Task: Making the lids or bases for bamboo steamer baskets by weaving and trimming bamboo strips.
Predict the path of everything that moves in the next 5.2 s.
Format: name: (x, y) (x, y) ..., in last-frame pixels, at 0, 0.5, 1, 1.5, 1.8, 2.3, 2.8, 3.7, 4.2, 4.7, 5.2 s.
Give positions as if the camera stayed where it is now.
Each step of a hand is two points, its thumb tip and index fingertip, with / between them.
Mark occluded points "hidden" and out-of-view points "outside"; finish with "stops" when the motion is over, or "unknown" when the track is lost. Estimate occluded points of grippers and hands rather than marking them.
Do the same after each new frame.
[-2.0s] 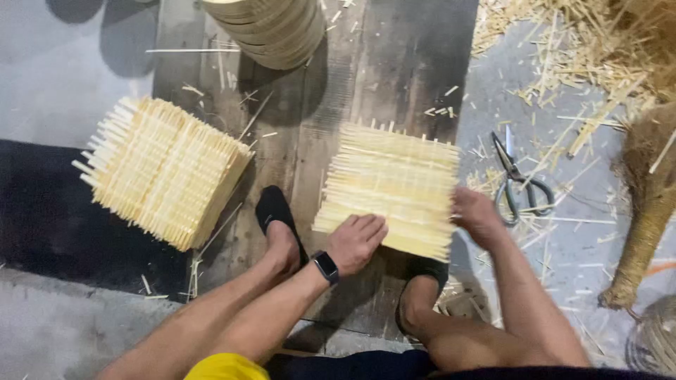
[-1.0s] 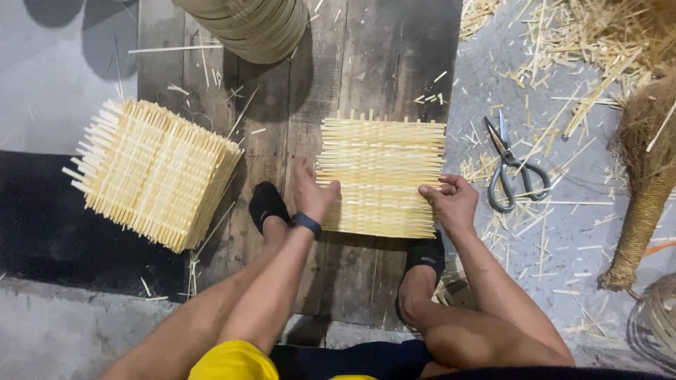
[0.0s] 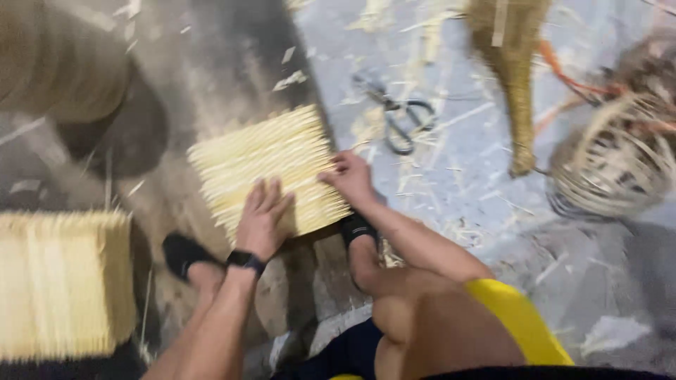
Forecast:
woven bamboo mat with short strip ends: (269, 174) (276, 171) (274, 178) (274, 175) (272, 183) (251, 197) stops
thin bamboo hoop: hidden hidden hidden (550, 172) (523, 186) (335, 172) (287, 261) (284, 214) (263, 190) (269, 190) (270, 186)
bundle of bamboo hoops with orange string: (613, 156) (613, 156) (590, 178) (583, 185) (574, 188) (499, 186) stops
left hand: (286, 232)/(291, 193) (292, 227)/(293, 188) (278, 219)/(289, 192) (289, 233)/(292, 190) (288, 237)/(291, 193) (242, 131)/(267, 120) (186, 173)/(239, 228) (202, 173)/(208, 195) (163, 186)/(192, 189) (222, 205)/(215, 200) (220, 201)/(217, 195)
right hand: (319, 176)/(333, 161) (443, 133)/(489, 108) (543, 203)/(545, 203) (509, 208)/(512, 204) (509, 217)/(507, 208) (407, 247)/(378, 236) (237, 231)/(229, 226) (315, 139)/(313, 159) (324, 118)/(312, 146) (308, 167)/(310, 153) (307, 159)/(311, 152)

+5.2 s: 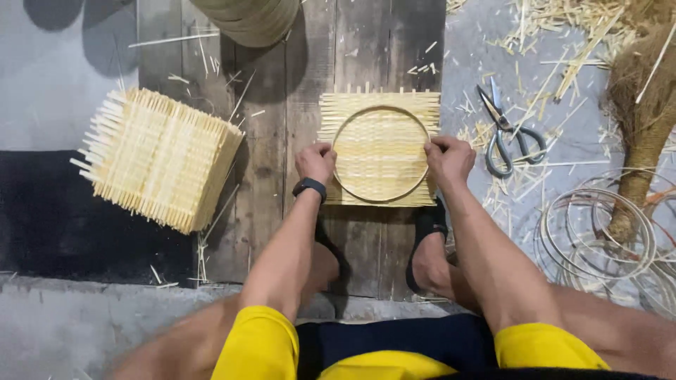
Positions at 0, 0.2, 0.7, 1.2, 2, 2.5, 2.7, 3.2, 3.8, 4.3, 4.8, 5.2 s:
woven bamboo mat with short strip ends: (379, 148) (379, 148) (379, 148) (384, 146) (382, 140) (382, 151) (413, 115) (392, 124) (394, 133) (386, 133) (396, 142) (388, 143)
thin bamboo hoop: (381, 154) (382, 153) (382, 155) (385, 159) (380, 153) (378, 155) (405, 118) (380, 134) (385, 145) (380, 143) (387, 152) (380, 153)
round wooden mold with block handle: hidden hidden hidden hidden hidden hidden (403, 130) (379, 132) (385, 143) (381, 142) (389, 151) (383, 152)
large metal scissors: (505, 126) (505, 126) (505, 126) (505, 126) (505, 126) (505, 126) (505, 126) (490, 132) (488, 132) (458, 142) (443, 151) (437, 142)
left hand: (331, 150)/(330, 145) (334, 151)/(330, 147) (336, 150)/(332, 147) (363, 120)/(358, 109) (376, 102)/(373, 104) (379, 110)/(373, 105) (388, 122)/(384, 108) (400, 151)/(350, 111) (389, 170)/(388, 112) (388, 169)/(384, 111) (394, 179)/(404, 127) (384, 180)/(395, 126)
right hand: (427, 142)/(432, 137) (428, 144)/(435, 141) (430, 147)/(434, 144) (368, 180)/(388, 137) (393, 104)/(391, 105) (484, 82)/(485, 84) (569, 115)/(569, 118) (485, 161)/(509, 147) (473, 152)/(474, 148) (440, 163)/(450, 175) (459, 163)/(470, 156) (455, 153)/(466, 147)

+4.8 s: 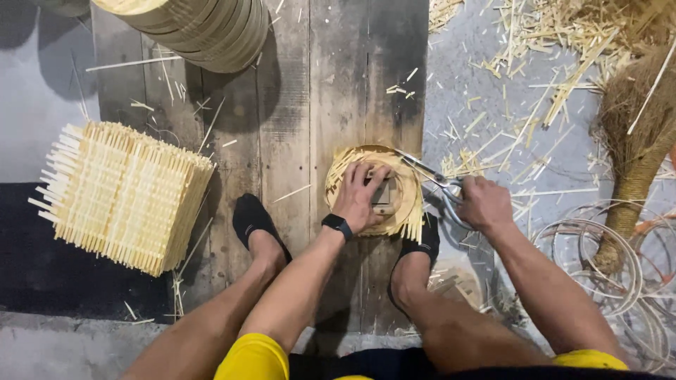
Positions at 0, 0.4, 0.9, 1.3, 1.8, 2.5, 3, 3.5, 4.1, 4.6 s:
large metal scissors: (439, 180) (432, 171) (436, 169) (436, 168) (423, 168) (431, 168) (424, 167) (422, 167) (419, 159) (423, 165)
left hand: (382, 218)/(388, 167) (374, 217)/(381, 164) (366, 209)/(370, 159) (386, 211)/(375, 161) (375, 217)/(386, 187) (385, 215)/(370, 160) (397, 187)/(352, 161) (392, 210)/(383, 170) (376, 223)/(390, 187) (380, 218)/(377, 167)
right hand: (456, 193)/(469, 185) (452, 183)/(465, 176) (454, 180)/(464, 172) (447, 183)/(463, 175) (428, 185)/(456, 175) (448, 185)/(463, 176) (440, 185)/(456, 172) (437, 179)/(451, 170) (445, 175)/(456, 166) (440, 178)/(452, 164)

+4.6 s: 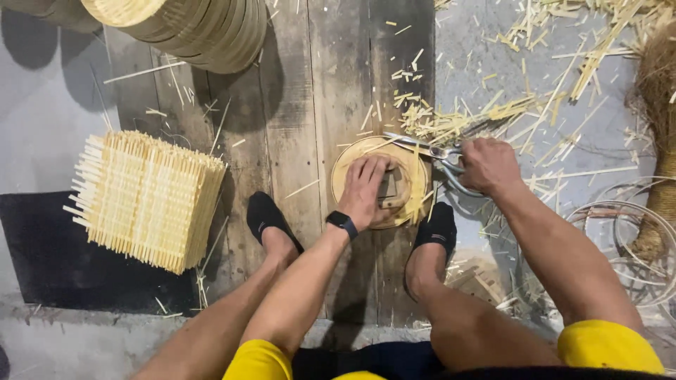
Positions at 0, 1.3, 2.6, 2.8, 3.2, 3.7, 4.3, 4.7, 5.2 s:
woven bamboo mat with short strip ends: (380, 182) (392, 187) (391, 168) (388, 171) (387, 180) (370, 182) (377, 193) (369, 182) (360, 127)
thin bamboo hoop: (380, 182) (391, 187) (391, 167) (388, 170) (387, 180) (371, 182) (378, 192) (370, 181) (363, 125)
round wooden mold with block handle: (380, 183) (391, 189) (390, 167) (387, 168) (388, 178) (374, 184) (380, 196) (521, 161) (515, 170)
large metal scissors: (438, 153) (504, 138) stops
left hand: (393, 210)/(388, 158) (385, 145)/(381, 142) (367, 193)/(372, 191) (369, 199)/(373, 194) (362, 203)/(367, 195) (319, 177)/(342, 168) (333, 172)/(344, 176) (387, 190)/(375, 173) (335, 181)/(345, 165)
right hand: (459, 165)/(472, 150) (428, 175)/(429, 171) (423, 191)/(418, 197) (419, 196)/(413, 202) (422, 199)/(434, 194) (374, 212)/(372, 151) (379, 221)/(393, 166) (503, 160)/(568, 154) (497, 172)/(562, 160)

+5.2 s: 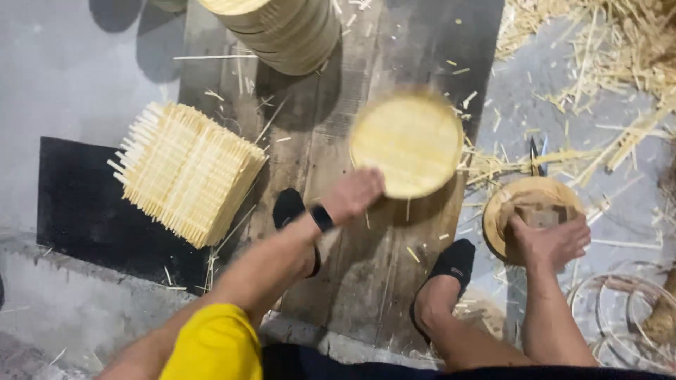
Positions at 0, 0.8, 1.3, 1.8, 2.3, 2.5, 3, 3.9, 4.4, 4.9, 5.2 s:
woven bamboo mat with short strip ends: (406, 145) outside outside stops
thin bamboo hoop: (406, 145) outside outside stops
round wooden mold with block handle: (533, 218) (533, 223) (523, 208) (408, 185) (410, 184) (413, 182) hidden hidden hidden hidden hidden
woven bamboo mat with long white strip ends: hidden hidden hidden (173, 177) (174, 172) (148, 141) (407, 191) (417, 178) stops
thin bamboo hoop: hidden hidden hidden hidden hidden hidden hidden outside outside (552, 188) (482, 200)
left hand: (367, 191)/(380, 178) (248, 34)/(246, 12) (317, 73)/(312, 47) (338, 182)/(325, 167) (210, 201)/(199, 194) (161, 158)/(160, 161) (397, 256)/(406, 247) (359, 186)/(342, 172) (327, 172)/(310, 161) (444, 183)/(457, 179) (403, 170)/(418, 178)
right hand: (516, 217)/(580, 218) (516, 221)/(580, 221) (531, 208)/(573, 201) (440, 200)/(439, 198) (447, 219)/(438, 229) (462, 217)/(451, 224) (459, 202)/(465, 199) (623, 308)/(655, 314) (651, 324)/(655, 326) (647, 249)/(624, 257) (590, 207)/(554, 202)

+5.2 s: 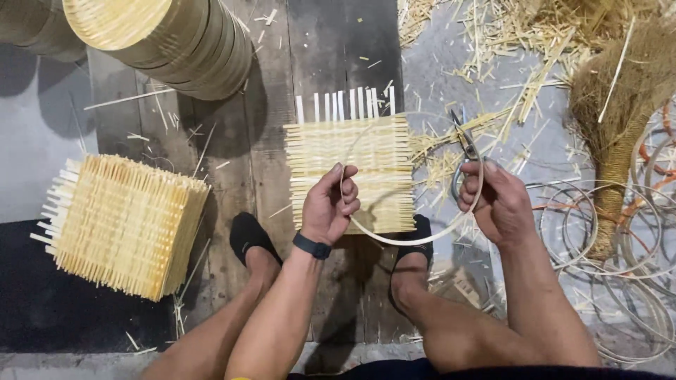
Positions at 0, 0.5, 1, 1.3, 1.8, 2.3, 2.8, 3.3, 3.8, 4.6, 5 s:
woven bamboo mat with long white strip ends: (351, 175) (351, 175) (351, 175) (351, 175) (351, 175) (351, 175) (351, 175) (351, 175) (372, 147) (357, 170) (372, 139)
thin bamboo hoop: (411, 178) (401, 189) (387, 197) (368, 194) (357, 169) (355, 173) (358, 176) (357, 180) (366, 154) (358, 171) (372, 141)
left hand: (335, 168)/(351, 172) (380, 255)/(384, 252) (321, 179)/(336, 191) (297, 172)/(317, 177) (307, 170)/(301, 162) (309, 179)/(305, 172) (314, 182)/(308, 176) (313, 184)/(307, 177) (350, 109)/(347, 106) (344, 122)/(342, 124) (350, 151)/(348, 140)
right hand: (494, 162)/(468, 165) (476, 151)/(443, 164) (449, 156)/(442, 179) (430, 155)/(423, 159) (401, 162)/(407, 154) (398, 167)/(402, 159) (402, 169)/(409, 160) (404, 170)/(409, 163) (341, 214)/(335, 182) (367, 117)/(368, 129) (521, 177)/(526, 178)

